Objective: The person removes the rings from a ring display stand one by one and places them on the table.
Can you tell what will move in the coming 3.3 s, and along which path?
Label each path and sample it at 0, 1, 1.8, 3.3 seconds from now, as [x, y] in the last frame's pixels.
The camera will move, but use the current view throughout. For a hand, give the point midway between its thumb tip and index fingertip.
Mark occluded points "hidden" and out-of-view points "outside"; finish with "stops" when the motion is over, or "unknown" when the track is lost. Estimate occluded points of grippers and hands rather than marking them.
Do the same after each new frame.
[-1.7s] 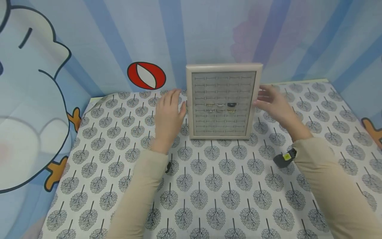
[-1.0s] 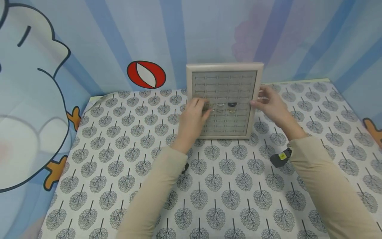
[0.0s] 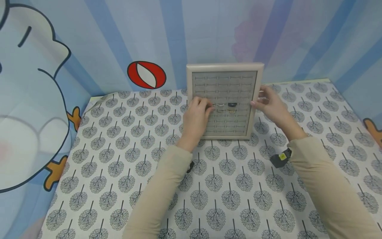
thin gold ring: [211, 105] [191, 100] [151, 117] hidden
left hand: [211, 108] [190, 103] [153, 118] [154, 118]

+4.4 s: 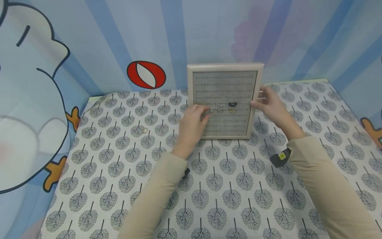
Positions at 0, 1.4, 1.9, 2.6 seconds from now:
silver ring with stone: [212, 110] [213, 115] [196, 108] [147, 116]
left hand: [209, 112] [211, 117] [196, 110] [149, 116]

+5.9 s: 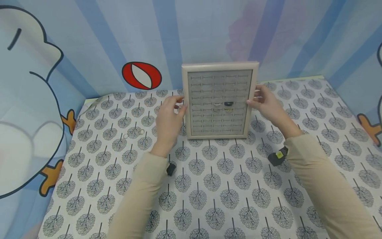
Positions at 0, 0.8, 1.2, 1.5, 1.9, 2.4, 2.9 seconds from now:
silver band ring: [217, 104] [217, 104] [218, 104] [218, 105] [219, 107] [205, 104] [174, 107]
left hand: [185, 103] [213, 107] [215, 108] [215, 109] [215, 111] [204, 106] [176, 107]

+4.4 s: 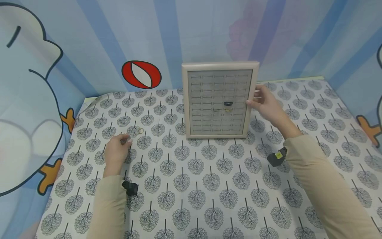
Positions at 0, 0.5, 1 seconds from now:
left hand: [134, 137] [134, 137] [141, 124]

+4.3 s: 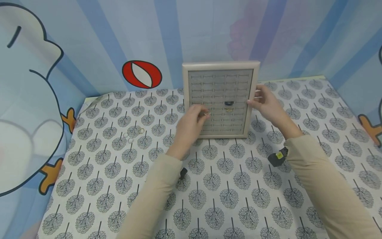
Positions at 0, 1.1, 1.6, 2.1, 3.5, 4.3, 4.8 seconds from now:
thin silver ring: [208, 113] [141, 127] [126, 145] [122, 149] stops
left hand: [207, 114] [145, 127] [130, 142] [128, 146] [186, 107] [225, 105] [228, 107]

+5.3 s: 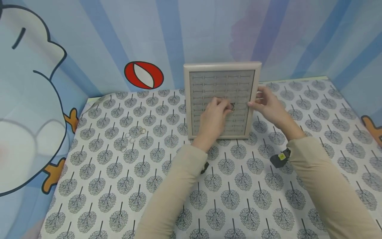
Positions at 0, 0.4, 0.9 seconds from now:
black ring: [231, 106] [223, 106] [190, 100]
left hand: [228, 110] [221, 110] [191, 100]

